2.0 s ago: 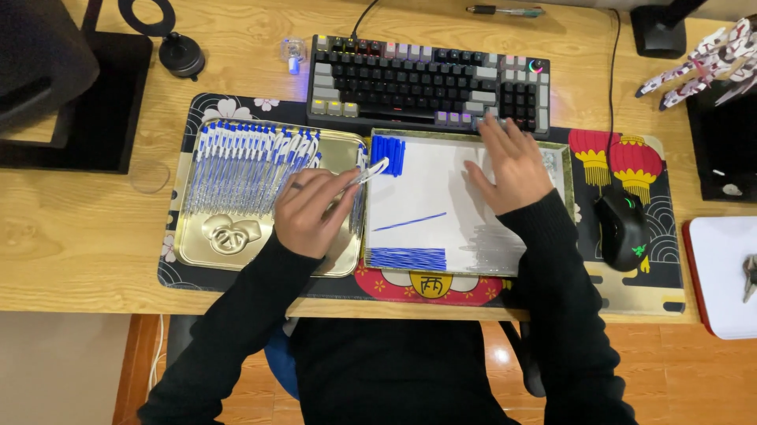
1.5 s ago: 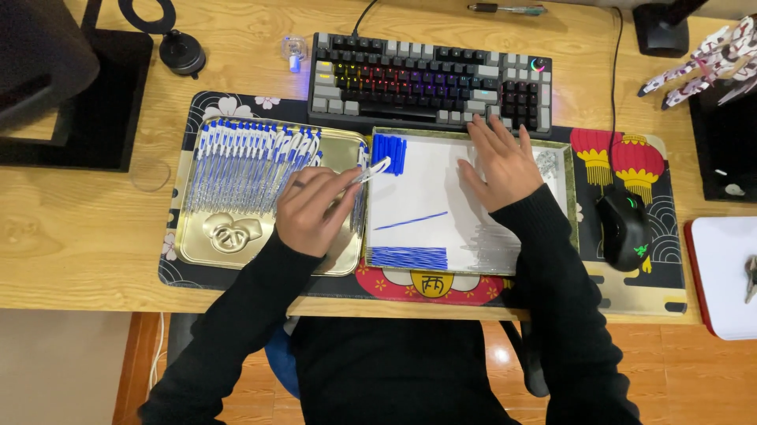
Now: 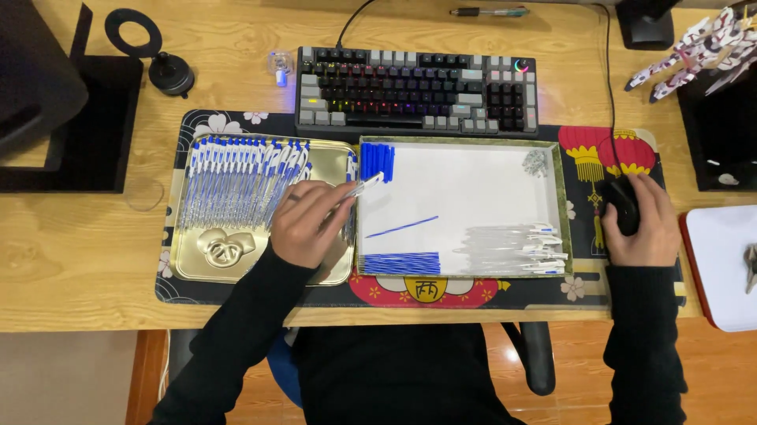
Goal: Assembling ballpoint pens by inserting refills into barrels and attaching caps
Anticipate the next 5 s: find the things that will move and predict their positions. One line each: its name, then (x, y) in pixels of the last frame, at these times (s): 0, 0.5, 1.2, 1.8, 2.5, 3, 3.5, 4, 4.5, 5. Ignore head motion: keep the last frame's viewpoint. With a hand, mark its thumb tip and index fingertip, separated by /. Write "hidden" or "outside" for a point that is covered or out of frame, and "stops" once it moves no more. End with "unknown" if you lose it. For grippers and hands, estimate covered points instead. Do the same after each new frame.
black wired mouse: (622, 208) (626, 206) (639, 210) (624, 203) (631, 204) (630, 206) (604, 221) (604, 220) (605, 221) (611, 222)
right hand: (612, 206)/(631, 176) (617, 204)/(632, 178) (641, 202)/(660, 174) (603, 169)/(613, 147) (620, 198)/(631, 178) (616, 202)/(635, 180) (591, 218)/(606, 195) (590, 217)/(606, 195) (592, 217)/(608, 195) (601, 217)/(620, 195)

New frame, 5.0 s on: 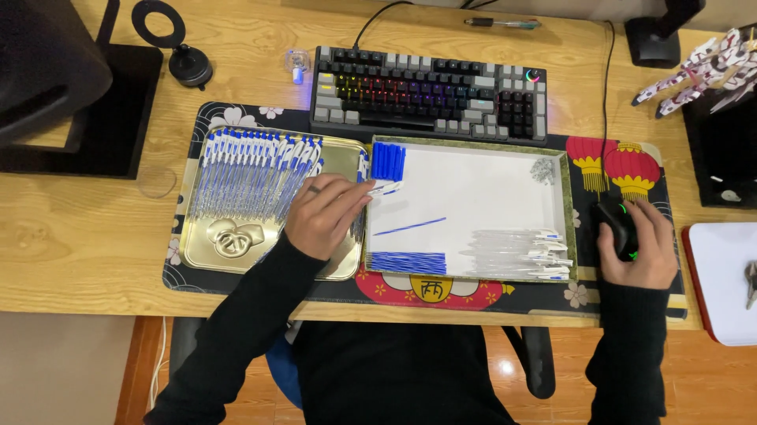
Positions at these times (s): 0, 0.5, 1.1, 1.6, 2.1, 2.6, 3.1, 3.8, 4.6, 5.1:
clear pen barrel with white clip: (377, 191) (386, 181) (393, 186) (398, 191) (422, 198) (429, 194) (423, 193) (426, 204) (441, 221) (529, 236)
blue ink refill: (410, 227) (407, 228) (404, 251) (401, 250) hidden hidden hidden hidden hidden hidden
left hand: (368, 198)/(370, 182) (371, 186)/(379, 175) (378, 188)/(384, 182) (380, 195)/(388, 186) (408, 186)/(411, 188) (413, 189)/(418, 190) (401, 178)/(417, 182) (397, 186)/(422, 191) (422, 222)/(434, 201) (413, 203)/(429, 188)
right hand: (607, 225)/(626, 204) (432, 231)/(427, 213) (411, 266)/(389, 248) (421, 268)/(399, 254) (435, 217)/(427, 197) (443, 208)/(440, 202) (537, 161)/(545, 155) (553, 165)/(560, 160) (467, 222)/(463, 216) (553, 260)/(542, 240)

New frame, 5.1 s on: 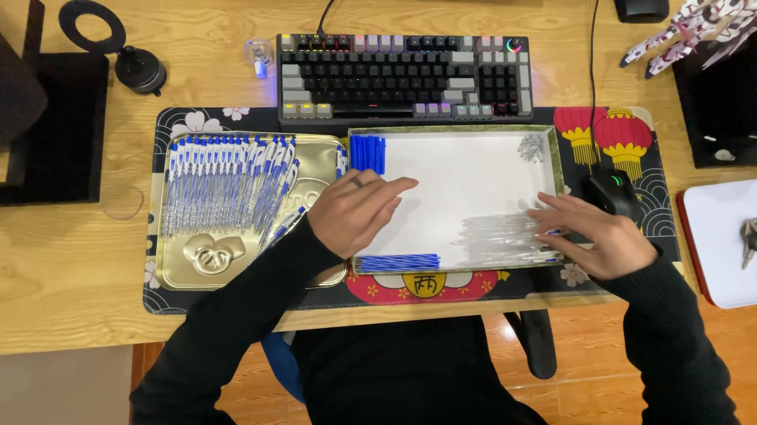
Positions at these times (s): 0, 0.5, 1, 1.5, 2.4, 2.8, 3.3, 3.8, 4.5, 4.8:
clear pen barrel with white clip: hidden hidden hidden hidden (334, 184) (332, 181) (318, 166) (367, 175) (372, 170) (359, 162)
blue pen plunger cap: hidden hidden hidden hidden hidden hidden (332, 139) (389, 156) (396, 151) (388, 141)
left hand: (394, 201)/(410, 184) (393, 197)/(406, 186) (338, 154)/(350, 143) (337, 182)/(327, 169) (323, 182)/(316, 141) (333, 176)/(326, 151) (326, 158)/(327, 143) (370, 175)/(387, 142) (362, 172)/(383, 146) (364, 166)/(370, 143)
right hand: (546, 244)/(534, 223) (540, 245)/(531, 227) (515, 218)/(513, 204) (418, 198)/(423, 193) (407, 218)/(406, 217) (407, 219)/(406, 218) (402, 222)/(402, 221) (373, 231)/(369, 230) stops

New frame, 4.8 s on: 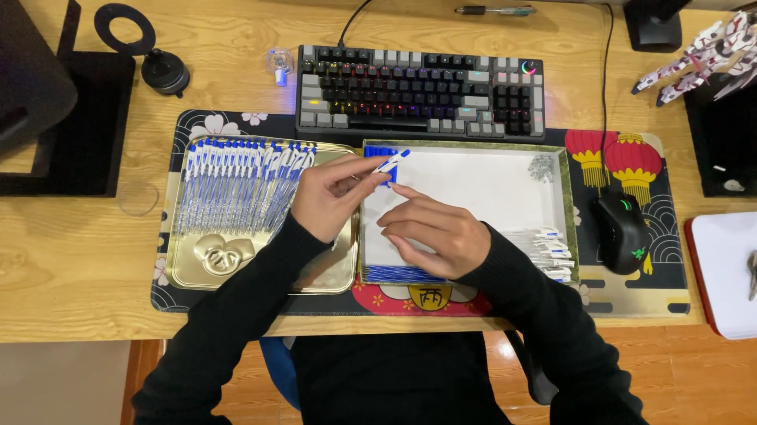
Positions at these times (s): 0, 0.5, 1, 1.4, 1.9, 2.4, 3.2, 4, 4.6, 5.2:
clear pen barrel with white clip: (376, 172) (389, 177) (396, 176) (404, 183) (404, 193) (382, 184) (391, 192) stops
blue pen plunger cap: (406, 153) (416, 151) (419, 151) (433, 172) (443, 183) (433, 165) (411, 167) (416, 169) (397, 160) (396, 161)
left hand: (381, 176)/(388, 155) (383, 184)/(403, 154) (387, 192)/(406, 159) (386, 196)/(417, 173) (385, 203)/(417, 179) (369, 187)/(398, 165) (375, 197)/(406, 175) (373, 194)/(401, 173) (377, 194)/(405, 174) (378, 198)/(404, 177)
right hand: (387, 238)/(384, 239) (386, 227)/(386, 228) (383, 232)/(396, 241) (445, 165)/(443, 208) (458, 160)/(455, 209) (443, 166)/(447, 171) (406, 209)/(407, 198) (417, 190)/(423, 184) (407, 203)/(405, 190) (404, 207)/(403, 192)

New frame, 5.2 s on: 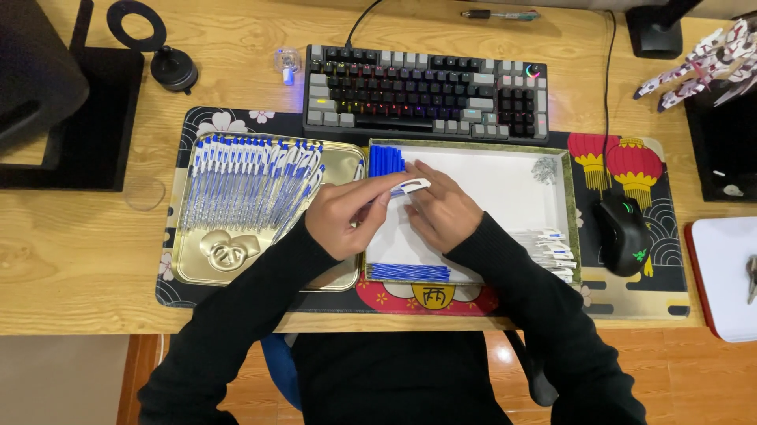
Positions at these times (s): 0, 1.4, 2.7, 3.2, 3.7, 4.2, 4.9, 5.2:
clear pen barrel with white clip: (397, 191) (400, 196) (402, 195) (402, 191) (393, 177) (395, 182) (372, 146) (374, 150)
blue ink refill: hidden hidden hidden hidden hidden (423, 198) (411, 232) (400, 240)
left hand: (386, 195)/(411, 175) (391, 199)/(416, 181) (389, 199)/(414, 184) (388, 195)/(411, 180) (373, 175)/(390, 168) (375, 175)/(389, 178) (353, 150)/(370, 138) (356, 153)/(370, 144)
right hand: (408, 206)/(408, 191) (405, 214)/(403, 171) (429, 180)/(420, 172) (439, 173)/(424, 170) (424, 182)/(420, 169) (417, 194)/(409, 187) (418, 219)/(415, 208) (401, 248)/(399, 240)

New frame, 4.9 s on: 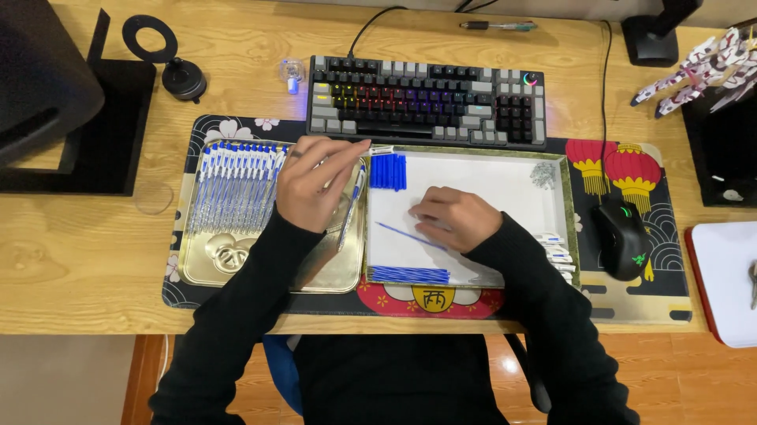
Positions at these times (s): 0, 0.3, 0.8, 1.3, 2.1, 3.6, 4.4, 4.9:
clear pen barrel with white clip: (371, 151) (374, 155) (379, 159) (379, 161) (407, 198) (408, 200) (417, 202) (420, 216)
blue ink refill: (412, 236) (401, 244) (401, 259) (401, 265) hidden hidden hidden hidden
left hand: (354, 156)/(369, 144) (356, 158)/(370, 149) (361, 164)/(374, 156) (361, 165)/(377, 155) (386, 192)/(402, 193) (385, 187)/(406, 191) (395, 199)/(414, 190) (405, 221)/(422, 203)
right hand: (418, 223)/(415, 213) (402, 252)/(399, 244) (393, 264)/(385, 255) (391, 272)/(382, 265) (417, 208)/(412, 193) (542, 172)/(541, 165) (521, 186)/(519, 171) (436, 230)/(430, 207)

